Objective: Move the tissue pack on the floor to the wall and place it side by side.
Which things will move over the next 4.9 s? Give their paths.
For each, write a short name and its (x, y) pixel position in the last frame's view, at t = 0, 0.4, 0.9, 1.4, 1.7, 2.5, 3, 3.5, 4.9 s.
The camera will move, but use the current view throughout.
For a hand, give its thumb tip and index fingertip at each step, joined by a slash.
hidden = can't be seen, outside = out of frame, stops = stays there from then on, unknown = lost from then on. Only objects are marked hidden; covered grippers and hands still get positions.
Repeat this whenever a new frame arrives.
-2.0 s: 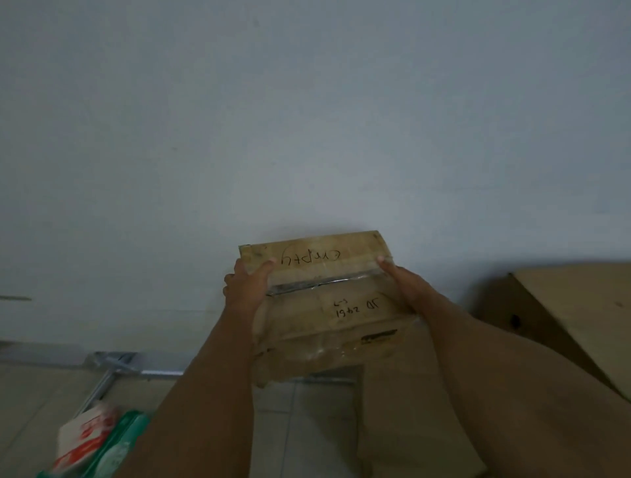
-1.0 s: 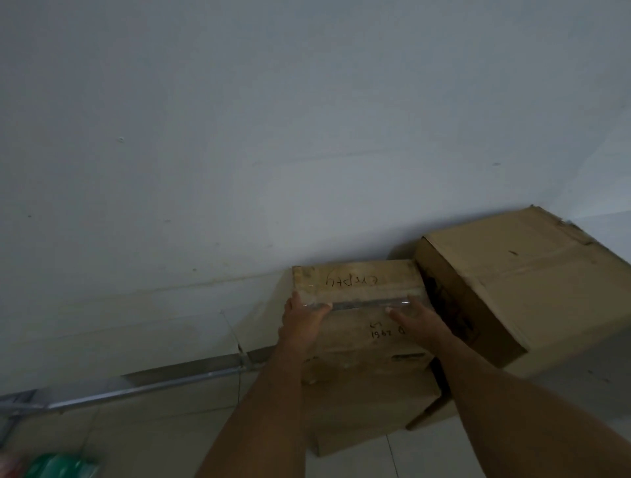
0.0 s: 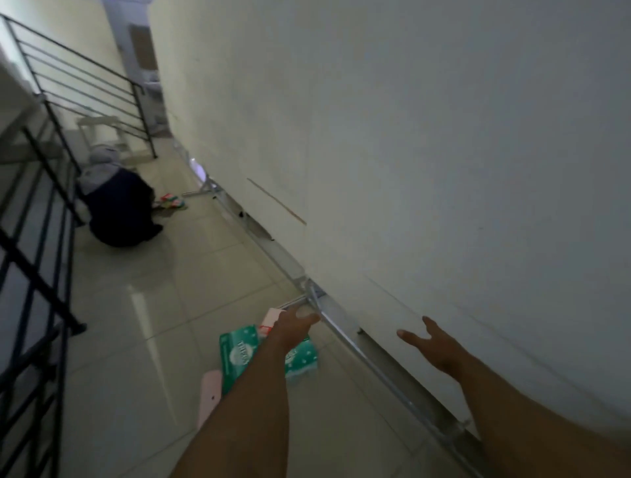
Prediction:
green tissue pack: (240, 355) (240, 355) (240, 355) (241, 357) (242, 361) (244, 360) (260, 364) (329, 400) outside
left hand: (325, 315)/(302, 307) (229, 294)/(211, 292) (216, 315)/(203, 319) (232, 365)/(221, 364) (235, 367)/(224, 367) (239, 356)/(226, 362) (252, 356)/(242, 358) (319, 381)/(318, 383) (407, 456)/(405, 439)
right hand: (397, 330)/(423, 314) (287, 296)/(309, 283) (257, 313)/(270, 309) (251, 360)/(267, 358) (247, 365)/(260, 367) (249, 359)/(260, 358) (265, 362)/(275, 360) (330, 403)/(341, 406) outside

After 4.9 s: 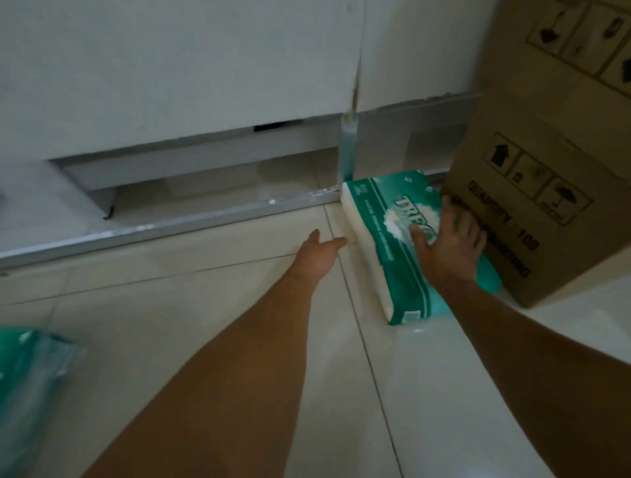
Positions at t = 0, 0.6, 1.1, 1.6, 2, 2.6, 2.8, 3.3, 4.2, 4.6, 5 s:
green tissue pack: (416, 246) hidden hidden hidden (414, 223) stops
green tissue pack: (28, 389) (28, 389) outside (26, 418) (91, 365) (283, 256) (314, 254) (315, 268) stops
left hand: (347, 236)/(317, 229) outside outside outside (26, 352)/(44, 350) (257, 225)/(255, 220) (294, 221)/(283, 214) (297, 236)/(285, 236) outside outside outside
right hand: (414, 227)/(448, 204) outside outside/(52, 361) outside/(56, 342) (69, 314)/(93, 301) (286, 207)/(298, 203) (323, 208)/(328, 204) (310, 239)/(339, 209) (4, 323)/(46, 266) outside outside

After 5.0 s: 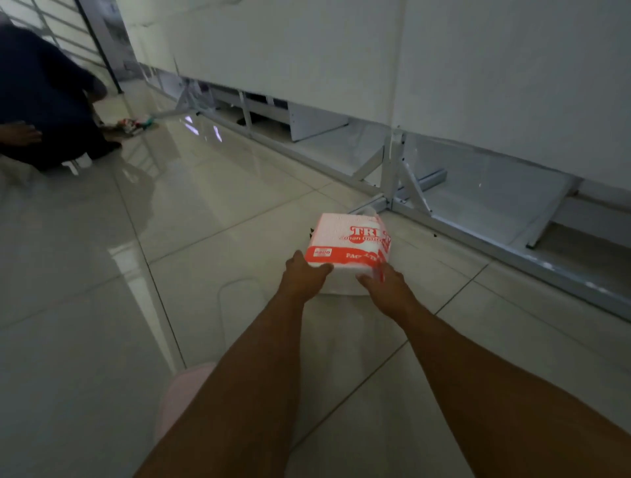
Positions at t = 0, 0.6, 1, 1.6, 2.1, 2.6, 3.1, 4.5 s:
red and white tissue pack: (348, 251) (352, 278) (396, 280) outside hidden hidden hidden hidden
left hand: (337, 263)/(305, 255) (319, 274)/(305, 291) (384, 270)/(373, 269) outside unknown
right hand: (355, 271)/(372, 260) (380, 266)/(384, 286) (437, 271)/(445, 288) outside unknown

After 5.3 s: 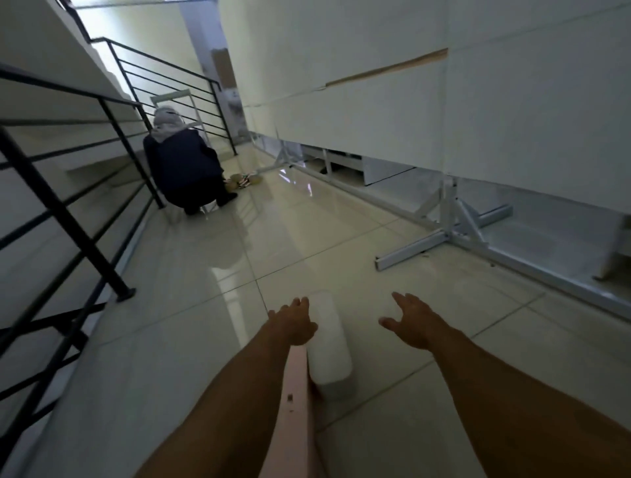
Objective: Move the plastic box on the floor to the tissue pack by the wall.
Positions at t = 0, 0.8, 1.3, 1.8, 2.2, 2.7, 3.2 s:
white plastic box: (328, 343) (322, 339) (338, 319) (532, 328) outside outside outside
left hand: (316, 321)/(304, 294) (318, 344)/(300, 331) (332, 321)/(322, 313) (516, 333)/(508, 318) outside outside outside
right hand: (379, 318)/(395, 291) (328, 340)/(342, 332) (345, 323)/(355, 309) (541, 340)/(549, 323) outside outside outside

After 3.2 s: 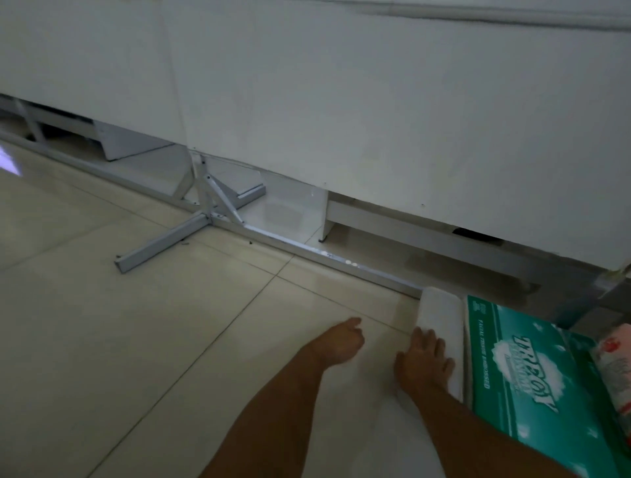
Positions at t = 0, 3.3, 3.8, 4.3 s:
left hand: (359, 334)/(358, 319) (472, 317)/(439, 296) (470, 375)/(416, 312) (465, 415)/(450, 312)
right hand: (403, 352)/(422, 326) (471, 321)/(472, 317) (474, 317)/(488, 318) (472, 327)/(477, 314)

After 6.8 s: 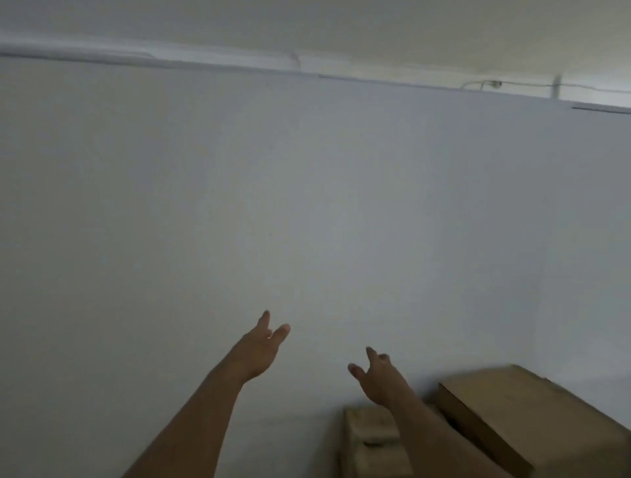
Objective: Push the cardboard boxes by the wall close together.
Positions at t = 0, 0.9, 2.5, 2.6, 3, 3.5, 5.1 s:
left hand: (287, 320)/(267, 308) (522, 431)/(482, 414) outside unknown
right hand: (351, 363)/(370, 346) (554, 435)/(554, 418) outside outside outside outside outside

